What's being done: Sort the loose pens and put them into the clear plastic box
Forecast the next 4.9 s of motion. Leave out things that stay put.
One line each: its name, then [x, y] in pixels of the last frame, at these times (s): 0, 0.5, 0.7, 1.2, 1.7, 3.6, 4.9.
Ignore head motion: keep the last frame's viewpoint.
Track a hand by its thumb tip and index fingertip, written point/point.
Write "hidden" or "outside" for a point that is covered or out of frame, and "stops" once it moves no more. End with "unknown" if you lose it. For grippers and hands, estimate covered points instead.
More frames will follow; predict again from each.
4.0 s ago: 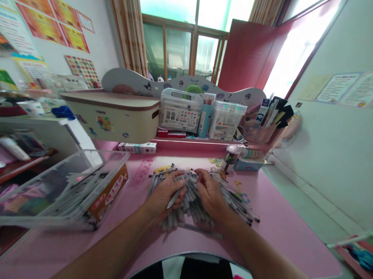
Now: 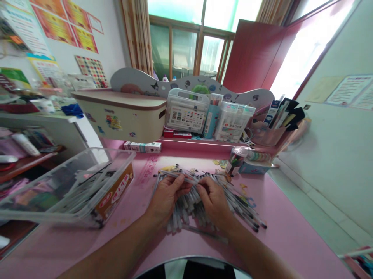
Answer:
translucent gel pen: [178, 177] [177, 173] [163, 166] [182, 188] [189, 207] hidden hidden
left hand: [187, 175]/[187, 176] [185, 173]/[185, 171] [165, 163]/[168, 161] [183, 176]/[187, 180] [191, 186]/[196, 184] [112, 161]/[112, 157] [195, 176]/[187, 161]
right hand: [198, 185]/[197, 190] [198, 189]/[196, 191] [202, 187]/[205, 192] [198, 196]/[193, 193] [200, 190]/[192, 187] [205, 187]/[200, 172] [198, 186]/[192, 179]

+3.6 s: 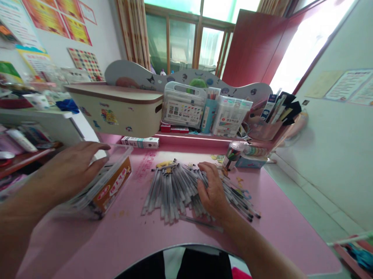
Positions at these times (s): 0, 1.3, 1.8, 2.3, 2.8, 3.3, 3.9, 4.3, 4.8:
translucent gel pen: hidden [184, 167] [184, 173] [184, 172] [184, 171] [183, 172] [176, 170] [177, 197] [177, 174]
left hand: [109, 155]/[110, 152] [192, 170]/[184, 155] [192, 174]/[193, 175] [191, 176]/[191, 178] [191, 177]/[191, 180] [190, 174]/[189, 181] [183, 164]/[182, 174] [194, 182]/[196, 178] [188, 171]/[191, 172]
right hand: [202, 181]/[197, 166] [195, 180]/[189, 173] [195, 182]/[188, 181] [191, 183]/[183, 187] [190, 183]/[186, 188] [189, 182]/[189, 194] [194, 176]/[191, 181] [200, 172]/[201, 183] [203, 168]/[202, 182]

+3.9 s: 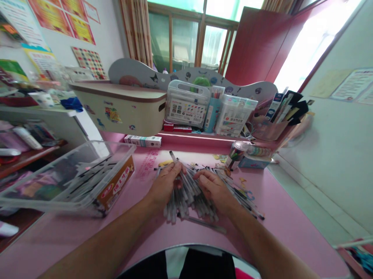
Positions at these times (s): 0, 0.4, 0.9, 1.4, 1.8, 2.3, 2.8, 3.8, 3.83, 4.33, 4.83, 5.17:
translucent gel pen: [180, 169] [180, 196] [180, 173] [181, 171] [181, 171] [182, 171] [181, 171] [155, 157] [154, 157] [179, 184] [188, 193] [187, 197]
left hand: [186, 163]/[185, 174] [198, 182]/[199, 177] [191, 171]/[194, 171] [188, 165]/[192, 170] [188, 165]/[192, 170] [189, 166]/[192, 171] [188, 166]/[191, 171] [156, 152]/[160, 150] [155, 152]/[159, 150] [181, 172]/[182, 180] [187, 174]/[194, 173] [190, 179]/[193, 176]
right hand: [197, 176]/[194, 180] [203, 171]/[204, 183] [206, 168]/[205, 182] [202, 176]/[202, 175] [202, 177]/[202, 178] [203, 174]/[201, 179] [202, 174]/[202, 186] [210, 172]/[213, 180] [212, 170]/[214, 178] [205, 188]/[199, 178] [195, 187]/[186, 173] [197, 183]/[192, 167]

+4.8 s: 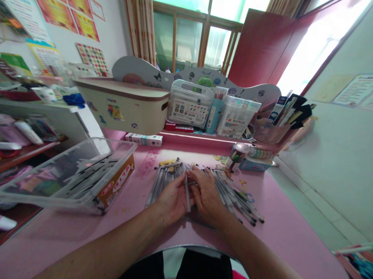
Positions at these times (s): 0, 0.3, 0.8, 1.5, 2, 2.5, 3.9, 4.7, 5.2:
right hand: [195, 187]/[187, 173] [197, 184]/[193, 168] [206, 177]/[204, 165] [204, 180]/[201, 167] [203, 181]/[200, 167] [202, 182]/[199, 169] [198, 184]/[190, 182] [195, 183]/[186, 186] [195, 182]/[189, 187]

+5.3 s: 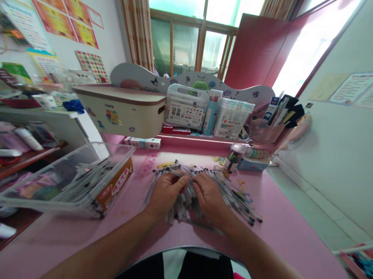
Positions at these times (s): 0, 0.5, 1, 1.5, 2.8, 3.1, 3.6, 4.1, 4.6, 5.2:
translucent gel pen: [184, 173] [185, 175] [180, 172] [174, 200] [177, 173] [177, 172] [177, 173] [177, 174] [177, 173] [157, 162]
left hand: [191, 175]/[190, 181] [194, 176]/[191, 181] [187, 170]/[187, 176] [193, 183]/[197, 183] [186, 170]/[187, 172] [186, 170]/[187, 172] [187, 171]/[187, 173] [186, 171]/[186, 173] [183, 168]/[184, 172] [163, 164]/[164, 162]
right hand: [192, 183]/[187, 188] [192, 185]/[189, 195] [197, 178]/[193, 182] [200, 172]/[203, 189] [199, 174]/[198, 181] [198, 175]/[199, 180] [198, 175]/[199, 186] [196, 175]/[198, 185] [196, 180]/[197, 182] [212, 169]/[215, 173]

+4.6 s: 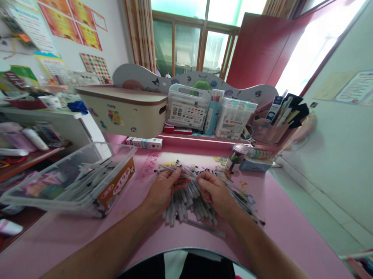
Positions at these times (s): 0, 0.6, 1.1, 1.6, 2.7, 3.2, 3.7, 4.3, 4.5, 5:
translucent gel pen: [178, 174] [158, 163] [183, 188] [188, 197] hidden hidden hidden hidden hidden hidden
left hand: [184, 169]/[185, 173] [164, 164]/[165, 162] [187, 179]/[191, 182] [190, 182]/[196, 178] unknown
right hand: [198, 181]/[198, 183] [213, 170]/[216, 173] [204, 189]/[198, 183] [194, 188]/[187, 173] [206, 181]/[201, 170] stops

